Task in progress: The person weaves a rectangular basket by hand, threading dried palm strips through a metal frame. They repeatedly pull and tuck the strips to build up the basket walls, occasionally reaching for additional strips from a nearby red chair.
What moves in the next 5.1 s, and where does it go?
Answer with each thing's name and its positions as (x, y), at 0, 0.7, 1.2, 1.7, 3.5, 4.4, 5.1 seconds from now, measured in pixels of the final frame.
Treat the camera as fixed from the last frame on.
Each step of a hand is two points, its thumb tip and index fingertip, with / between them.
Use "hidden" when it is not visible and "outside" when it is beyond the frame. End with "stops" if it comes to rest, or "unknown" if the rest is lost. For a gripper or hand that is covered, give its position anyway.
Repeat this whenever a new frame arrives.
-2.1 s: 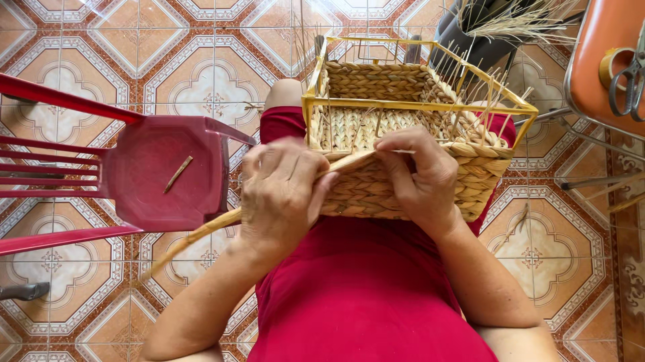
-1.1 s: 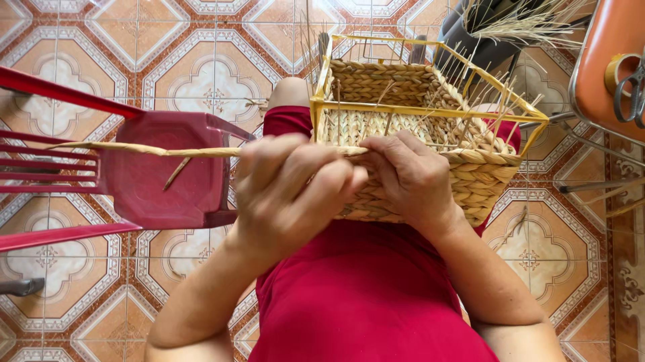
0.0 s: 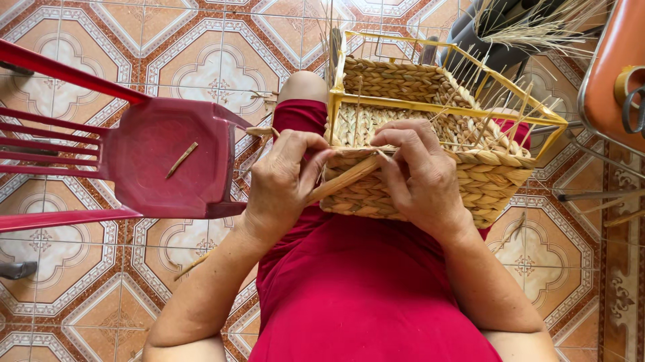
woven basket with yellow metal frame: (428, 136) (429, 139) (432, 142) (405, 129) (372, 119) (456, 155) (497, 202)
long thick dried palm strip: (328, 188) (198, 208) (283, 84) (317, 193) (287, 216) (287, 216) (374, 206)
short twisted palm strip: (264, 132) (282, 143) (257, 139) (292, 165) stops
thin dried palm strip: hidden hidden hidden hidden (270, 139) (231, 245) (276, 290)
left hand: (326, 154)/(317, 148) (330, 175)/(349, 153) (349, 159)/(342, 142) (291, 198)/(278, 193) (280, 167)/(272, 165) (166, 284)/(174, 269) (397, 249)/(409, 231)
right hand: (381, 155)/(380, 144) (388, 166)/(390, 147) (367, 151)/(367, 142) (382, 182)/(369, 175) (414, 124)/(411, 120) (386, 275)/(383, 223) (459, 232)/(464, 211)

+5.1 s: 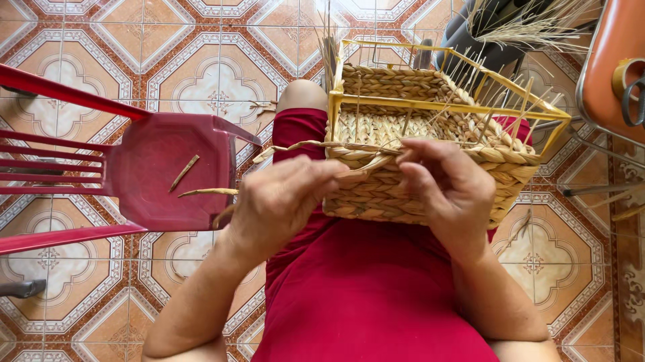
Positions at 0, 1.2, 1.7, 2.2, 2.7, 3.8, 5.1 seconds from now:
woven basket with yellow metal frame: (431, 139) (438, 137) (436, 140) (438, 136) (437, 135) (437, 132) (446, 136)
long thick dried palm strip: (348, 175) (236, 215) (187, 186) (202, 164) (228, 202) (216, 129) (284, 63)
short twisted palm strip: (300, 145) (269, 146) (275, 146) (282, 147) (288, 147) hidden hidden
thin dried palm strip: (226, 213) (237, 167) (217, 176) (197, 187) (226, 171) (318, 150) (351, 163)
left hand: (339, 181)/(346, 161) (372, 178)/(371, 139) (337, 165)/(349, 145) (311, 150)/(327, 125) (343, 159)/(351, 146) (329, 156)/(319, 126) (339, 164)/(337, 155)
right hand: (398, 168)/(400, 147) (391, 129)/(393, 126) (367, 165)/(368, 141) (366, 148)/(366, 140) (371, 143)/(366, 142) (360, 145)/(355, 135) (359, 136)/(365, 126)

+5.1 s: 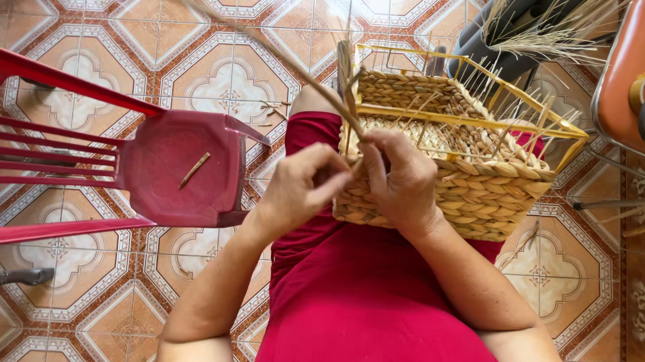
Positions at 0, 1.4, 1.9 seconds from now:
woven basket with yellow metal frame: (451, 144) (431, 136) (425, 137)
long thick dried palm strip: (292, 66) (302, 192) (319, 182)
thin dried palm strip: (355, 168) (296, 129) (223, 126)
left hand: (343, 168)/(341, 159) (242, 100)/(247, 98) (290, 191)/(280, 167)
right hand: (364, 141)/(370, 131) (439, 165)/(436, 153) (346, 145)/(345, 135)

